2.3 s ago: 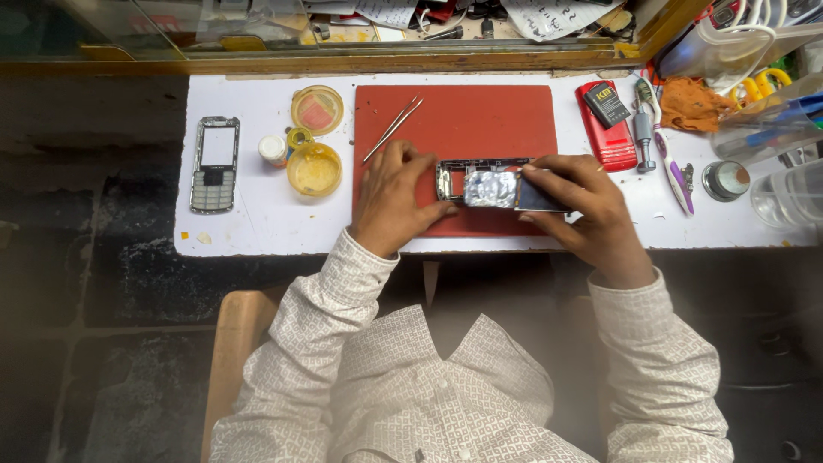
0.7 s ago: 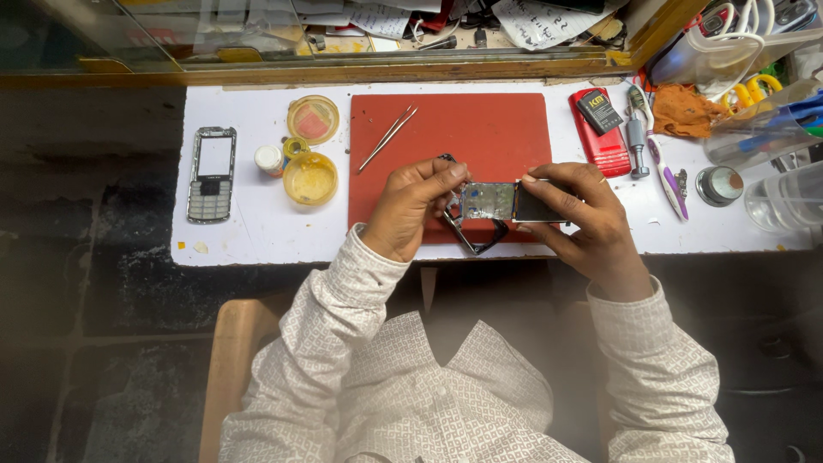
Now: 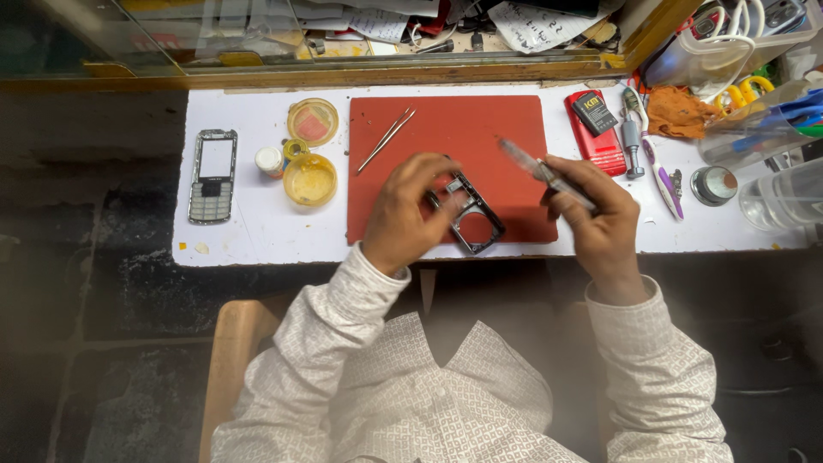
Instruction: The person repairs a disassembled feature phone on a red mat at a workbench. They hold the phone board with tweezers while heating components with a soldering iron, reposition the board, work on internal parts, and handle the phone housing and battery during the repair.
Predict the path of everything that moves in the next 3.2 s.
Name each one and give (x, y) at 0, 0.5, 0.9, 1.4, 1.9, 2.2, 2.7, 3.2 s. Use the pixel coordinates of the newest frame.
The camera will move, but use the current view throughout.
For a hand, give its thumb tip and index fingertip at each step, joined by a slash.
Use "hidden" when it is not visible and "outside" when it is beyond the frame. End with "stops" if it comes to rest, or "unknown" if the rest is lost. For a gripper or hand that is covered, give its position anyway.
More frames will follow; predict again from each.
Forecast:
black phone housing frame: (465, 210) (480, 165) (471, 132) stops
blue phone circuit board with speaker: (548, 176) (560, 149) (524, 170) (486, 207) (485, 208) (479, 206) (476, 203) (473, 199)
left hand: (464, 203)/(461, 173) (456, 188)/(468, 137) (448, 163)/(446, 144) (429, 203)/(425, 195) (434, 195)/(431, 193) stops
right hand: (554, 193)/(551, 160) (603, 170)/(569, 171) (543, 195)/(535, 171) (501, 224)/(502, 194) (504, 219)/(514, 192) (463, 220)/(470, 202) (445, 201)/(449, 189) (453, 193)/(457, 184)

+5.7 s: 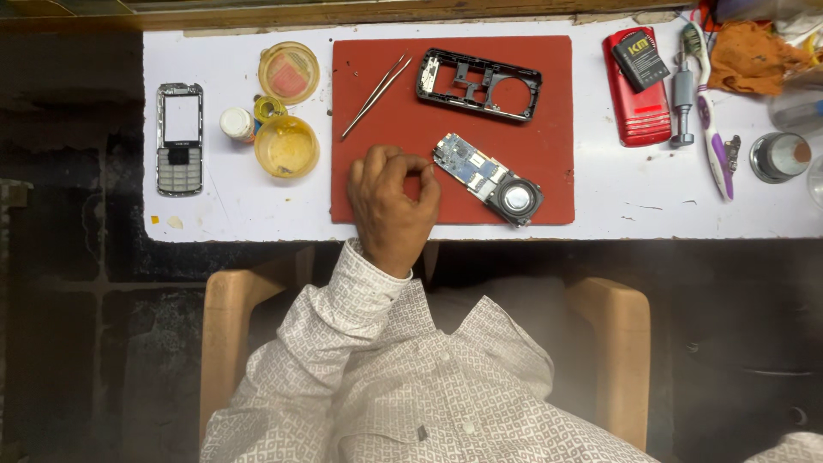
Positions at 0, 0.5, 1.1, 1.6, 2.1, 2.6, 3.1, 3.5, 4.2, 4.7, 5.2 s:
black soldering iron: hidden hidden (699, 259) (540, 248) (527, 245) (524, 244) stops
left hand: (427, 172)/(421, 170) (429, 173)/(421, 171) (435, 172)/(426, 171) (442, 174)/(433, 173) stops

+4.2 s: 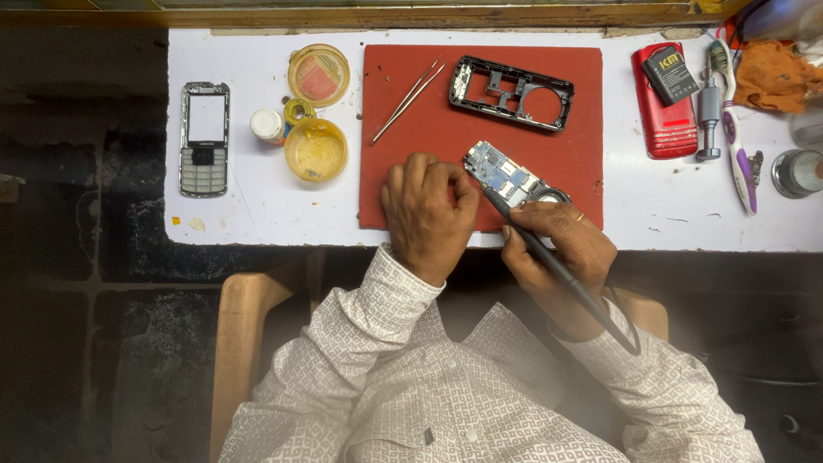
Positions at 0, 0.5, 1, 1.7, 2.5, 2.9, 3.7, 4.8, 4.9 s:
black soldering iron: (543, 252) (544, 252) (543, 252) (541, 251) (542, 250) (541, 250) (544, 248) (566, 204) (570, 207)
left hand: (463, 180)/(454, 181) (463, 181)/(454, 182) (461, 179)/(454, 181) (463, 178)/(454, 179) (461, 177)/(452, 178) (461, 175)/(452, 175) (462, 171)/(454, 171) (481, 155)/(473, 162) (481, 154)/(473, 161)
right hand: (509, 227)/(520, 210) (512, 227)/(522, 211) (512, 227)/(522, 211) (511, 226)/(520, 210) (511, 225)/(521, 211) (511, 227)/(521, 209) (514, 223)/(523, 205) (543, 201)/(549, 190) (545, 199)/(550, 186)

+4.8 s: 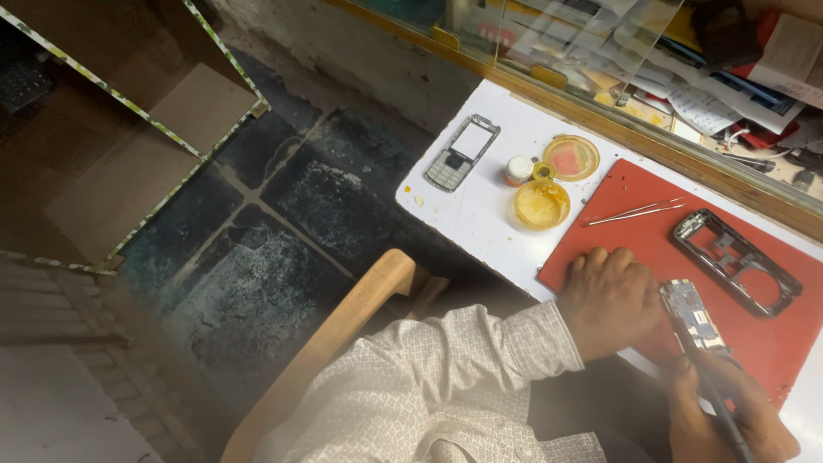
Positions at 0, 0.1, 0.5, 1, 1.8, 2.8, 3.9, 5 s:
black soldering iron: (710, 390) (713, 394) (708, 377) (714, 401) (686, 413) (682, 409) stops
left hand: (649, 291)/(636, 292) (649, 291)/(635, 292) (653, 287)/(638, 287) (649, 292)/(641, 285) (628, 293)/(621, 286) stops
right hand: (684, 371)/(696, 365) (687, 370)/(702, 362) (686, 364)/(699, 359) (687, 365)/(701, 362) (661, 371)/(683, 361) (661, 365)/(680, 354) stops

